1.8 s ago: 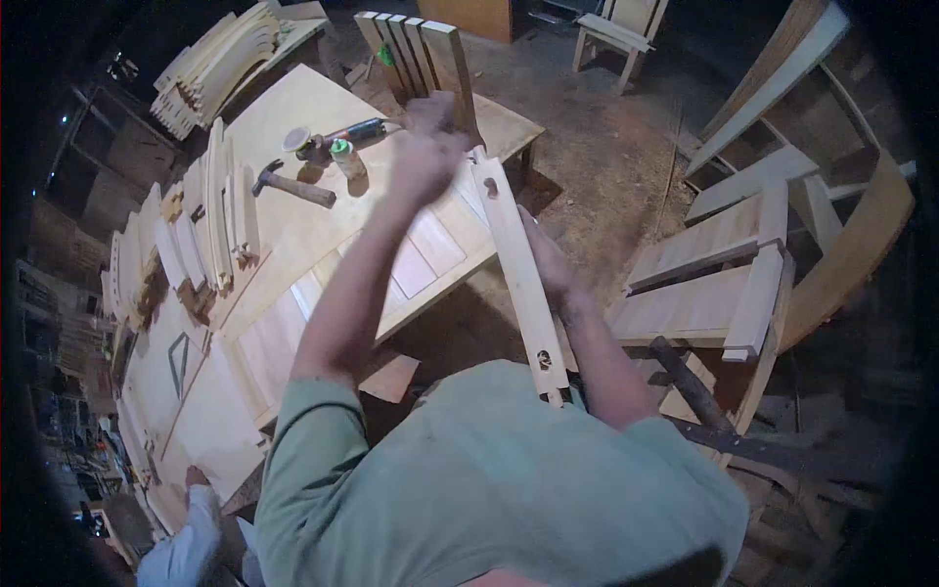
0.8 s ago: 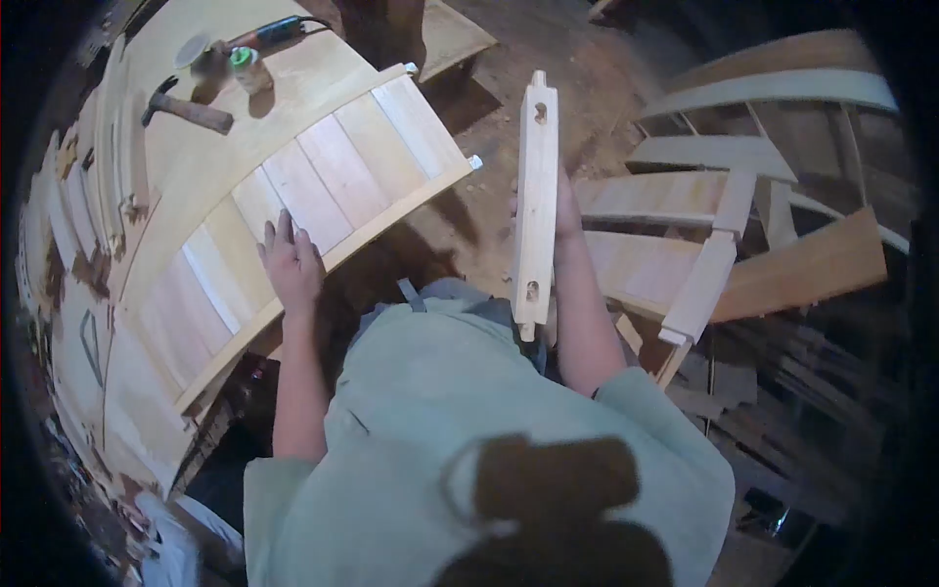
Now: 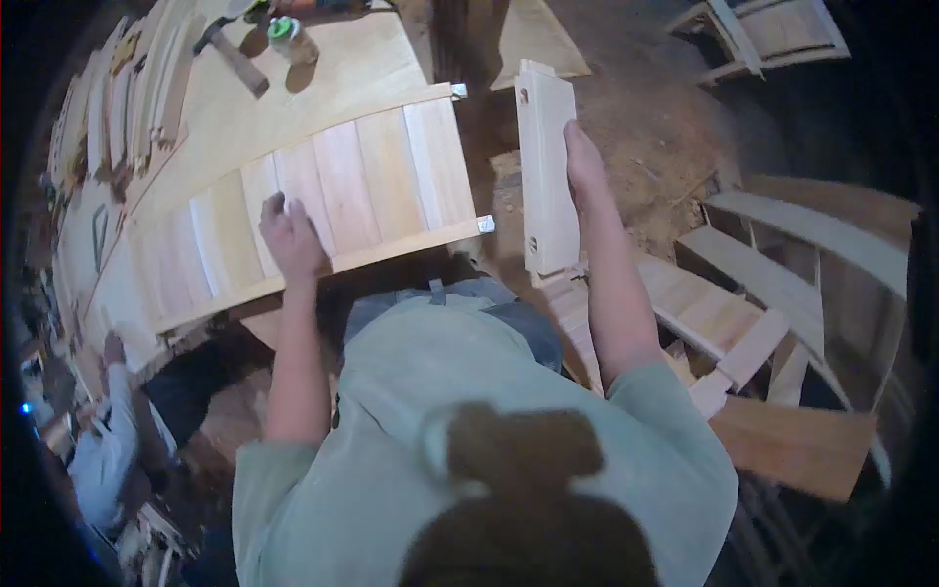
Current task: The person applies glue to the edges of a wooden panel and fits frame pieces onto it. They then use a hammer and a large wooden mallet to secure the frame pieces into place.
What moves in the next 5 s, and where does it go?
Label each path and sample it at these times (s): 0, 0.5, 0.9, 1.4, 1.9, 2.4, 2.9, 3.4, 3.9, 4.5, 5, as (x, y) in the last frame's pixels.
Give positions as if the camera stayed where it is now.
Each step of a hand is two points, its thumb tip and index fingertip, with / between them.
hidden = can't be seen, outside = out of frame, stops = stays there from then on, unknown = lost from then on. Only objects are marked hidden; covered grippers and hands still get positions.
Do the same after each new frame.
wooden frame piece with mortises: (549, 173) (503, 152) (502, 149) (503, 150) (503, 161) (502, 157) (497, 163) (504, 161) (501, 156) (493, 154) (493, 154)
slatted wooden panel: (305, 203) (297, 198) (305, 185) (291, 167) (350, 180) (355, 178) (345, 192) (338, 185) (324, 199) (281, 183) (281, 183)
claw hammer: (232, 56) (232, 56) (232, 56) (232, 56) (232, 56) (232, 56) (232, 56) (232, 56) (232, 56) (235, 59) (215, 66)
left hand: (291, 205)/(290, 200) (302, 202)/(299, 213) (303, 188)/(293, 200) (467, 52)/(451, 64) (478, 67)/(463, 79) (482, 65)/(469, 82) (475, 69)/(475, 82) (473, 71)/(469, 80) (468, 72)/(458, 81) (267, 74)/(275, 87) (228, 75)/(232, 87)
right hand: (570, 123)/(554, 127) (516, 105)/(514, 110) (522, 100)/(522, 104) (518, 106)/(526, 109) (516, 180)/(524, 184) (516, 183)/(522, 188) (509, 188)/(516, 186) (569, 96)/(551, 104) (565, 68)/(552, 84) (489, 43)/(391, 91) (268, 337)/(203, 286)

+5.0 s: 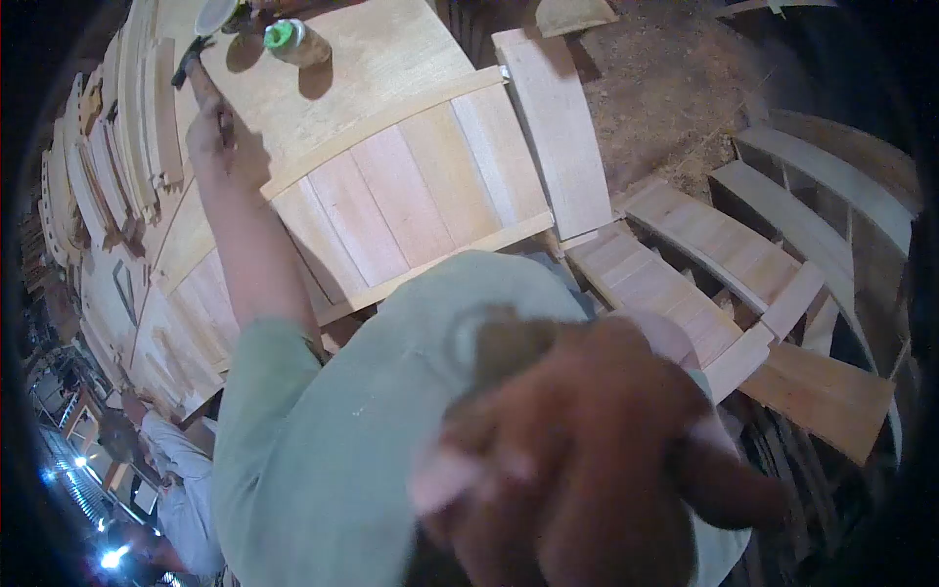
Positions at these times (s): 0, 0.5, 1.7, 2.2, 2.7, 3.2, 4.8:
slatted wooden panel: (345, 223) (345, 223) (349, 215) (354, 229) (347, 236) (301, 288) (413, 254)
claw hammer: (202, 88) (388, 68) (646, 165) (667, 170) (646, 165) (623, 148) (252, 106)
left hand: (224, 98)/(232, 109) (497, 247)/(483, 230) (479, 65)/(455, 87) (480, 75)/(455, 92) (477, 76)/(454, 91) (495, 89)/(472, 85) (329, 89)/(312, 83)
right hand: (568, 531)/(494, 526) (452, 173)/(449, 109) (625, 129)/(625, 140) (656, 124)/(648, 130) (621, 137)/(618, 142) (609, 158)/(602, 148) (643, 372)/(633, 363)

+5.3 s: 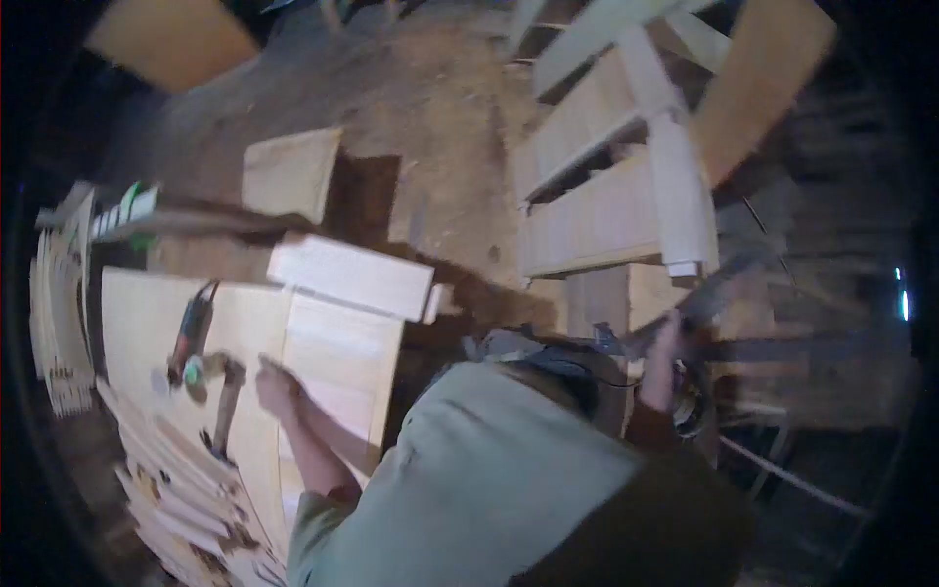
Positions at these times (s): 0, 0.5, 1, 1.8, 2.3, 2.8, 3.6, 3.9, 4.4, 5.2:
slatted wooden panel: (332, 426) (303, 416) (297, 433) (296, 433) (295, 435) (296, 432) (366, 415) (382, 411) (371, 404) (375, 407)
dark wooden club mallet: (693, 308) (527, 195) (406, 194) (382, 201) (372, 224) (372, 235) (402, 180) (386, 169) (399, 195) (422, 157)
left hand: (261, 355)/(269, 374) (267, 370)/(281, 382) (285, 347)/(289, 359) (281, 344)/(288, 357) (282, 345)/(288, 357) (281, 344)/(287, 355) (332, 547)/(334, 553) (326, 565)/(332, 566) (301, 559)/(324, 558) (301, 559)/(325, 559)
right hand: (665, 309)/(673, 311) (551, 237)/(552, 222) (418, 190)/(431, 204) (368, 185)/(380, 198) (371, 206)/(383, 216) (375, 230)/(391, 245) (411, 189)/(433, 194) (414, 204)/(417, 165) (426, 209)/(424, 175) (416, 177)/(439, 164)

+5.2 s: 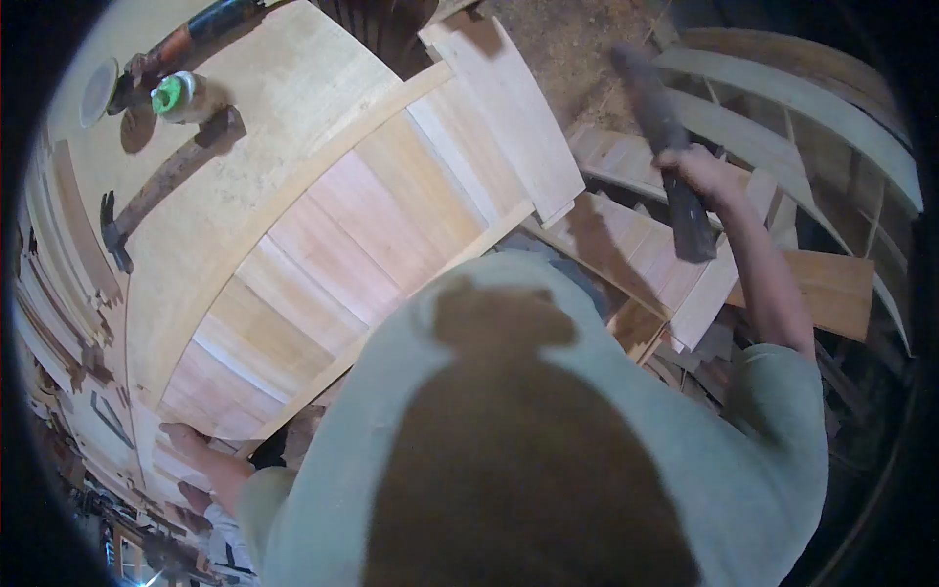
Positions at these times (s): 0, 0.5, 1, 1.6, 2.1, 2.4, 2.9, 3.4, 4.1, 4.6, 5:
slatted wooden panel: (320, 264) (327, 267) (321, 262) (311, 252) (306, 247) (305, 258) (293, 289) (279, 308) (311, 247) (306, 281) (290, 301)
dark wooden club mallet: (668, 154) (653, 161) (648, 193) (651, 203) (671, 172) (646, 180) (660, 133) (644, 153) (649, 158) (641, 137) (641, 146)
left hand: (158, 425)/(181, 426) (157, 423)/(181, 423) (158, 422)/(180, 425) (156, 420)/(181, 426) (158, 420)/(181, 424) (165, 401)/(171, 403) (156, 433)/(165, 413) (154, 425)/(167, 417) (158, 409)/(169, 407) (156, 399)/(163, 402) (193, 287)/(202, 298)
right hand: (658, 167)/(660, 165) (655, 181)/(660, 172) (660, 230)/(664, 193) (658, 245)/(669, 211) (662, 197)/(665, 171) (651, 220)/(646, 174) (667, 159)/(664, 145) (652, 181)/(645, 149) (662, 193)/(661, 150) (641, 177)/(645, 157) (643, 182)/(647, 161)

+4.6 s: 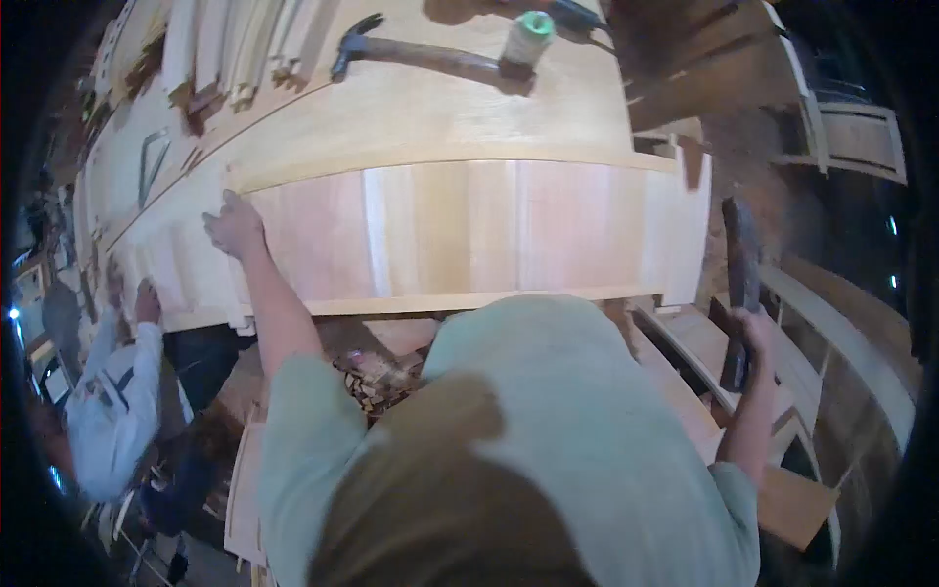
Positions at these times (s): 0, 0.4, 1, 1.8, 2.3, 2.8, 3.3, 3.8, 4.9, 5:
slatted wooden panel: (440, 232) (465, 225) (485, 223) (500, 216) (552, 224) (540, 217) (549, 210) (569, 242) (566, 234) (562, 235)
dark wooden club mallet: (742, 288) (738, 295) (735, 294) (730, 273) (738, 267) (752, 277) (726, 280) (727, 313) (732, 307) (743, 304)
left hand: (227, 195)/(222, 206) (411, 141)/(394, 157) (461, 140)/(441, 158) (531, 151)/(504, 154) (651, 198)/(614, 174) (650, 197)/(612, 174) (662, 198)/(642, 172) (699, 215)/(682, 202) (697, 181)/(677, 155) (696, 181)/(675, 155)
right hand: (732, 312)/(736, 304) (729, 318)/(735, 308) (723, 327)/(737, 311) (725, 304)/(739, 283) (732, 302)/(745, 282) (740, 294)/(745, 285) (711, 313)/(725, 293) (714, 346)/(726, 330) (728, 341)/(735, 324) (733, 328)/(742, 317)

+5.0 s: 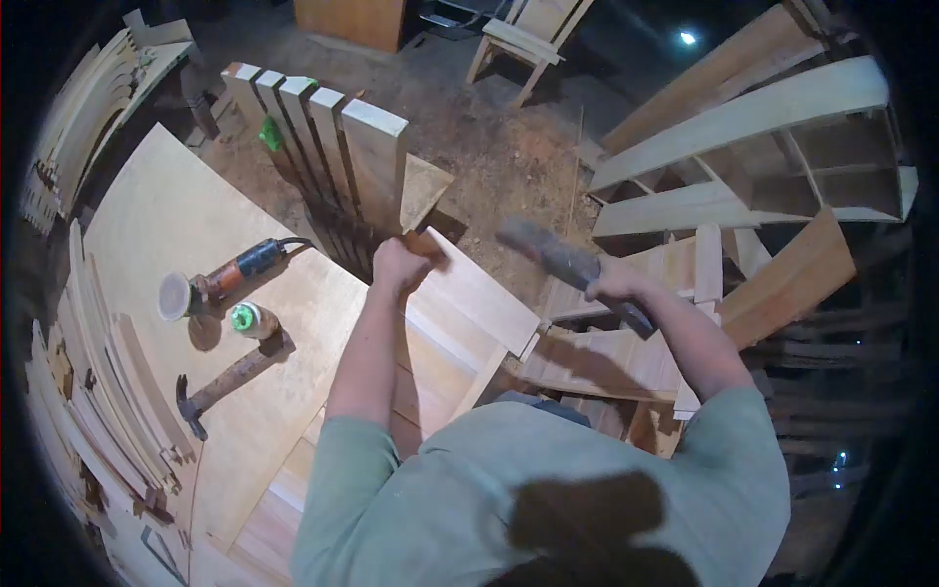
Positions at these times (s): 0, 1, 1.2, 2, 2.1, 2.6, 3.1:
slatted wooden panel: (403, 404) (397, 407) (396, 406) (394, 399) (391, 391) (380, 386) (389, 405)
dark wooden club mallet: (578, 271) (550, 269) (559, 247) (557, 283) (566, 291) (689, 453) (674, 453)
left hand: (440, 258)/(413, 255) (422, 260)/(401, 256) (423, 260)/(403, 258) (424, 263)/(413, 252) (422, 263)/(409, 253) (413, 258)/(391, 247) (420, 274)/(388, 265)
right hand: (587, 300)/(590, 275) (573, 288)/(574, 264) (576, 281)/(576, 256) (578, 314)/(577, 282) (583, 330)/(585, 296) (663, 470)/(677, 466) (675, 446)/(676, 441)

